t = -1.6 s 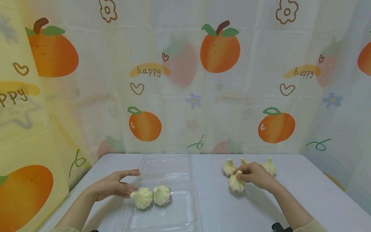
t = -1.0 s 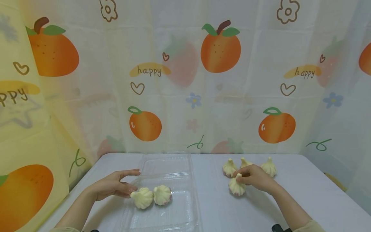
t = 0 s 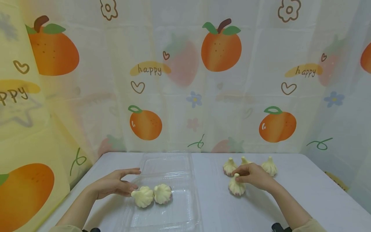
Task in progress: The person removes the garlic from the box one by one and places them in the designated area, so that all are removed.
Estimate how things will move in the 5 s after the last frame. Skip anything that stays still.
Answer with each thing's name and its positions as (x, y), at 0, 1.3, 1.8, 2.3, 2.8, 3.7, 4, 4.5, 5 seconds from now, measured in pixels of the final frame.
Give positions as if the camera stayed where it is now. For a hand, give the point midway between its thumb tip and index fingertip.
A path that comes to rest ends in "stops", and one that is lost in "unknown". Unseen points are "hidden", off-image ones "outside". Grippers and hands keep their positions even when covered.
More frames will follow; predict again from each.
right hand: (229, 177) (213, 169) (198, 174) (180, 178) (164, 184) (154, 185) (153, 187) (154, 190) (157, 196)

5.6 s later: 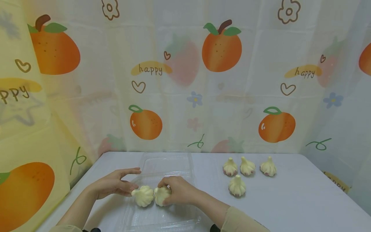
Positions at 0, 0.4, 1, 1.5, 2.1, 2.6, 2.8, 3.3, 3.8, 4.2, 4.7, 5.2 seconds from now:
white garlic bulb: (163, 195) (163, 194) (165, 191) (169, 186) (177, 174) (192, 163) (200, 158) (218, 152) (236, 153) (245, 157) (252, 165) (256, 175)
right hand: (158, 195) (159, 194) (161, 191) (164, 185) (171, 175) (187, 162) (195, 157) (213, 151) (231, 151) (239, 156) (246, 163) (250, 175)

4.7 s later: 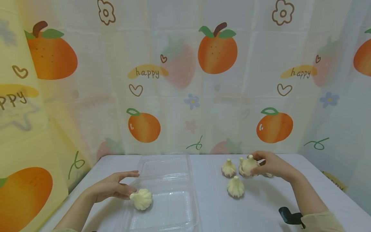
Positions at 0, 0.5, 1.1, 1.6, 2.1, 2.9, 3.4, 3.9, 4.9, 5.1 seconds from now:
white garlic bulb: (250, 166) (254, 176) (256, 183) (256, 185) (256, 185) (257, 187) stops
right hand: (244, 165) (249, 176) (251, 182) (251, 184) (251, 184) (251, 185) (249, 182) (236, 168) (183, 168) (173, 172)

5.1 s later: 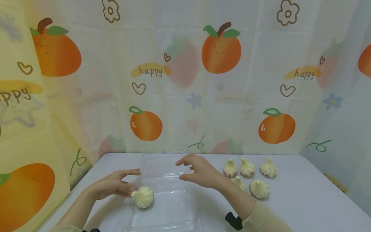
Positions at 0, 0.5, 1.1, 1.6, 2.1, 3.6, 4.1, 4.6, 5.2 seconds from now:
white garlic bulb: (144, 197) (144, 197) (144, 197) (144, 197) (144, 197) (143, 206) (144, 206) (146, 201) (154, 192)
right hand: (175, 171) (159, 181) (146, 190) (144, 192) (143, 195) (140, 204) (141, 204) (143, 200) (152, 190)

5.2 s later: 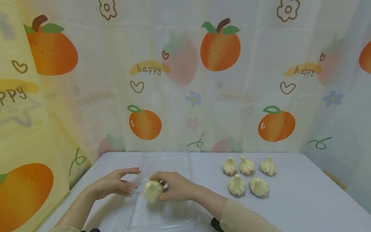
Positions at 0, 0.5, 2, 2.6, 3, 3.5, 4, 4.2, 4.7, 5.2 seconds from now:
white garlic bulb: (153, 191) (163, 178) (212, 141) (235, 138) (249, 140) (260, 148) (271, 162) (274, 167) (278, 177) (279, 181)
right hand: (151, 189) (161, 177) (210, 142) (232, 138) (246, 139) (258, 147) (268, 160) (271, 165) (276, 175) (277, 178)

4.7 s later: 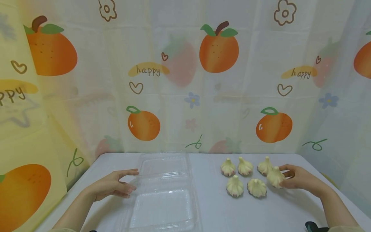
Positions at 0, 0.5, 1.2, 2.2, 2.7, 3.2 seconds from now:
left hand: (133, 180) (133, 180) (133, 179) (132, 178) (128, 175) (129, 167)

